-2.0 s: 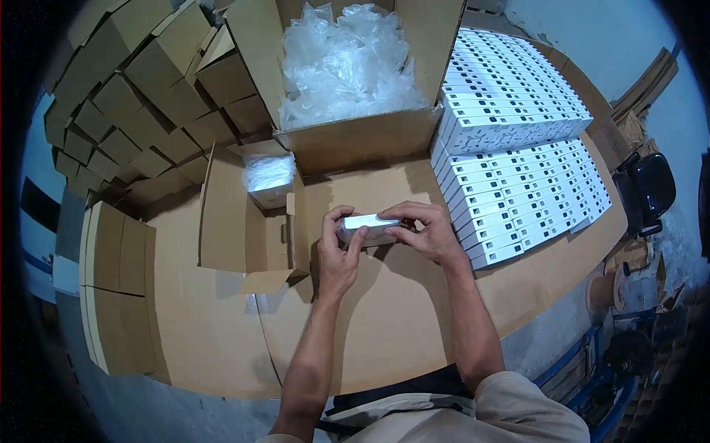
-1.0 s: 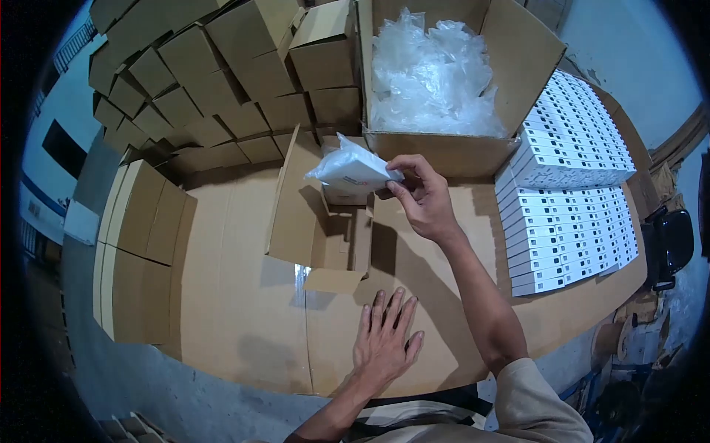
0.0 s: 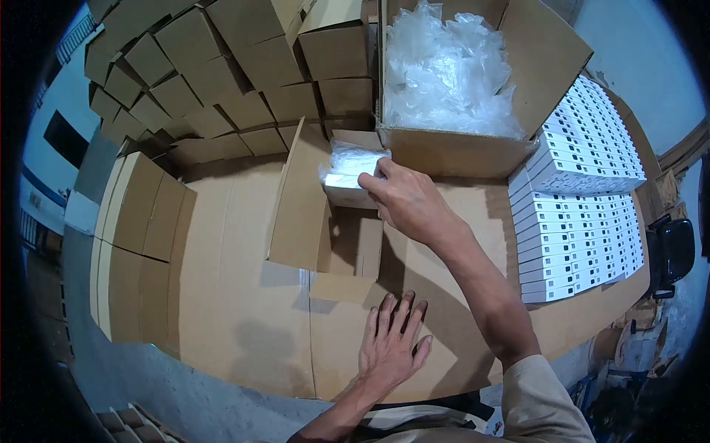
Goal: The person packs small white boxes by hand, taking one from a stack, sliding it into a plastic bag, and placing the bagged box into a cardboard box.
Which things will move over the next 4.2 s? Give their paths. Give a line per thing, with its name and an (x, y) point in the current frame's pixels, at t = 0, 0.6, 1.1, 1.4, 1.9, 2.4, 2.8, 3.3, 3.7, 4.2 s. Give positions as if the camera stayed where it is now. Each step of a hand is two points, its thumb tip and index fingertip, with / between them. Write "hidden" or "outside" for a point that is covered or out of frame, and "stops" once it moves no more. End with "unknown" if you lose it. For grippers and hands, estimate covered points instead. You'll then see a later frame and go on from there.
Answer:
small white box with red logo: (616, 276) (616, 276) (616, 276) (616, 276) (616, 276) (619, 282) (611, 300) (601, 315) (562, 262) (471, 221)
left hand: (429, 339)/(421, 305) (430, 338)/(422, 303) (447, 283)/(441, 250) (449, 250)/(445, 221) (480, 249)/(467, 219) (453, 240)/(445, 214) (453, 242)/(447, 216) (453, 246)/(448, 218) (449, 241)/(446, 219) (436, 209)/(443, 206)
right hand: (382, 193)/(365, 179) (366, 201)/(374, 190) (478, 255)/(495, 202) (593, 283)/(612, 252) (623, 291)/(635, 275) (623, 294)/(634, 284) (617, 311)/(627, 301) (606, 326)/(621, 315) (568, 275)/(593, 253) (478, 233)/(500, 209)

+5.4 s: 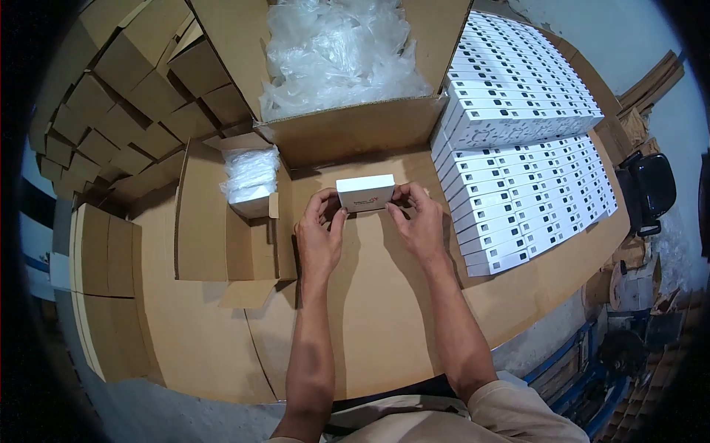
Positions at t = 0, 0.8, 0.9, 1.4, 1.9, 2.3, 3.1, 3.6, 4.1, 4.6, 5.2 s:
clear plastic bag: hidden hidden hidden hidden (318, 38) outside (344, 202) (365, 244) (382, 229) (386, 233) (358, 261)
left hand: (340, 210)/(334, 192) (328, 214)/(312, 186) (331, 213)/(319, 192) (344, 70)/(347, 43) (326, 30)/(326, 35) outside (285, 190)/(306, 182) (352, 241)/(345, 234) (368, 256)/(362, 237) (336, 245)/(337, 240) (311, 238)/(325, 243)
right hand: (390, 205)/(397, 195) (404, 205)/(407, 181) (408, 205)/(409, 179) (405, 201)/(407, 180) (401, 200)/(405, 182) (403, 202)/(406, 183) (421, 223)/(413, 223) (394, 233)/(393, 236) (412, 226)/(410, 227) (426, 221)/(424, 221) (389, 242)/(393, 245)

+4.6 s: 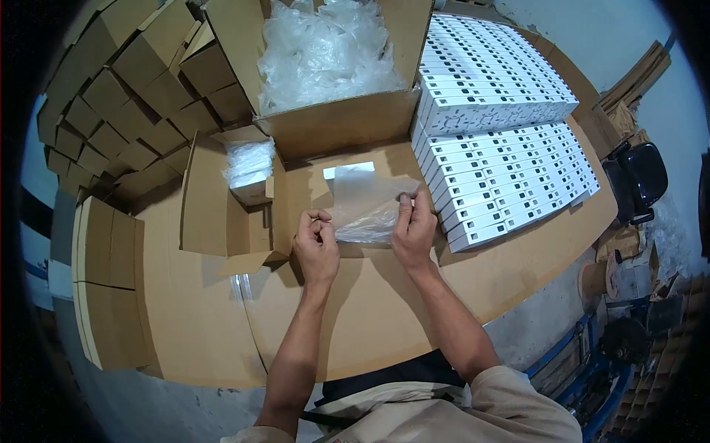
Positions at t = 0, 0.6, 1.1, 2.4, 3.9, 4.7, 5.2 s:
small white box with red logo: (349, 177) (349, 177) (349, 177) (349, 177) (349, 177) (360, 156) (367, 154)
clear plastic bag: (369, 209) (345, 234) (358, 237) (357, 242) (356, 219) stops
left hand: (326, 224)/(327, 220) (303, 214)/(315, 220) (320, 212)/(329, 216) (363, 229)/(342, 211) (359, 231)/(345, 217) stops
right hand: (404, 195)/(403, 196) (372, 216)/(375, 219) (390, 199)/(383, 217) (370, 226)/(371, 218) (392, 171)/(387, 157) (384, 171)/(392, 154) (396, 171)/(405, 164)

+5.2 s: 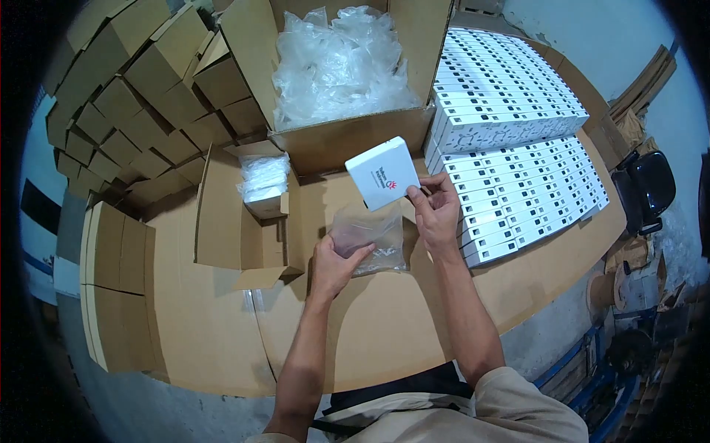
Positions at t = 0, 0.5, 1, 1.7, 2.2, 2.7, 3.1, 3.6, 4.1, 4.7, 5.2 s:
small white box with red logo: (383, 173) (379, 194) (373, 206) (370, 212) (358, 209) (359, 218) (362, 236) (365, 237) (360, 227) (363, 230) (367, 234)
clear plastic bag: (368, 239) (369, 240) (370, 241) (371, 246) (365, 243) (362, 241) (362, 237) (364, 233) (359, 226) (362, 228) (364, 232)
left hand: (372, 247)/(359, 233) (371, 248)/(357, 232) (372, 247)/(357, 227) (357, 232)/(357, 228) (338, 222)/(347, 220) (324, 221)/(341, 218) (326, 220)/(340, 206) (326, 221)/(342, 206) (311, 218)/(332, 201) (358, 230)/(350, 214) (352, 226)/(343, 231)
right hand: (410, 189)/(420, 183) (409, 193)/(416, 185) (401, 198)/(408, 187) (395, 199)/(401, 193) (381, 239)/(380, 185) (380, 232)/(378, 193) (383, 219)/(378, 212) (387, 213)/(382, 209) (370, 229)/(373, 185) (379, 227)/(374, 213) (383, 221)/(394, 225)

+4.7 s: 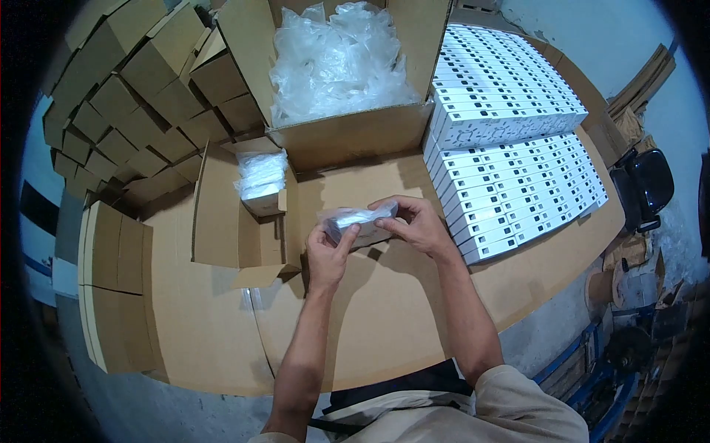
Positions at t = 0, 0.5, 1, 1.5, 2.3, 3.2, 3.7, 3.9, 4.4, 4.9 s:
small white box with red logo: (362, 227) (365, 231) (364, 228) (365, 230) (371, 229) (368, 232) (343, 179) (285, 161) (253, 190) (257, 196)
clear plastic bag: (361, 225) (363, 229) (361, 226) (362, 228) (370, 228) (366, 232) (340, 176) (284, 159) (250, 190) (255, 196)
left hand: (356, 227)/(348, 210) (351, 223)/(342, 228) (347, 217)/(337, 217) (349, 220)/(335, 213) (362, 232)/(361, 223) (360, 234)/(341, 211) (362, 302)/(339, 268) (362, 309)/(339, 277) stops
right hand: (377, 224)/(372, 210) (382, 218)/(393, 222) (382, 222)/(376, 203) (381, 233)/(372, 213) (381, 234)/(378, 215) (388, 234)/(382, 212) (369, 198)/(369, 172) (313, 177)/(312, 157) (285, 189)/(278, 172) (283, 195)/(273, 178)

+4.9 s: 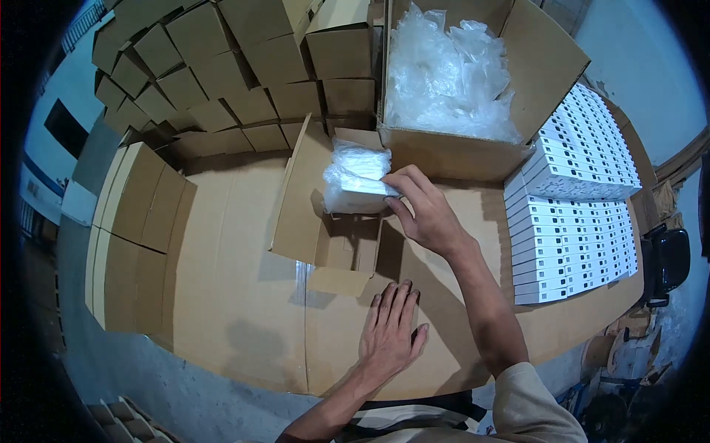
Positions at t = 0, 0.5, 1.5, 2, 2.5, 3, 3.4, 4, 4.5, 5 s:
small white box with red logo: hidden hidden hidden (629, 274) (629, 274) (625, 281) (621, 295) (585, 323) (528, 303) (464, 229)
left hand: (424, 328)/(413, 293) (424, 328)/(414, 293) (435, 273)/(429, 239) (441, 232)/(433, 205) (470, 239)/(456, 210) (475, 240)/(463, 211) (443, 232)/(435, 207) (444, 238)/(440, 211) (441, 240)/(438, 214) (436, 212)/(441, 212)
right hand: (390, 202)/(386, 182) (382, 207)/(365, 201) (441, 241)/(451, 190) (603, 280)/(621, 258) (624, 291)/(636, 272) (627, 289)/(637, 277) (623, 305)/(630, 295) (585, 334)/(595, 323) (532, 316)/(543, 299) (479, 240)/(484, 222)

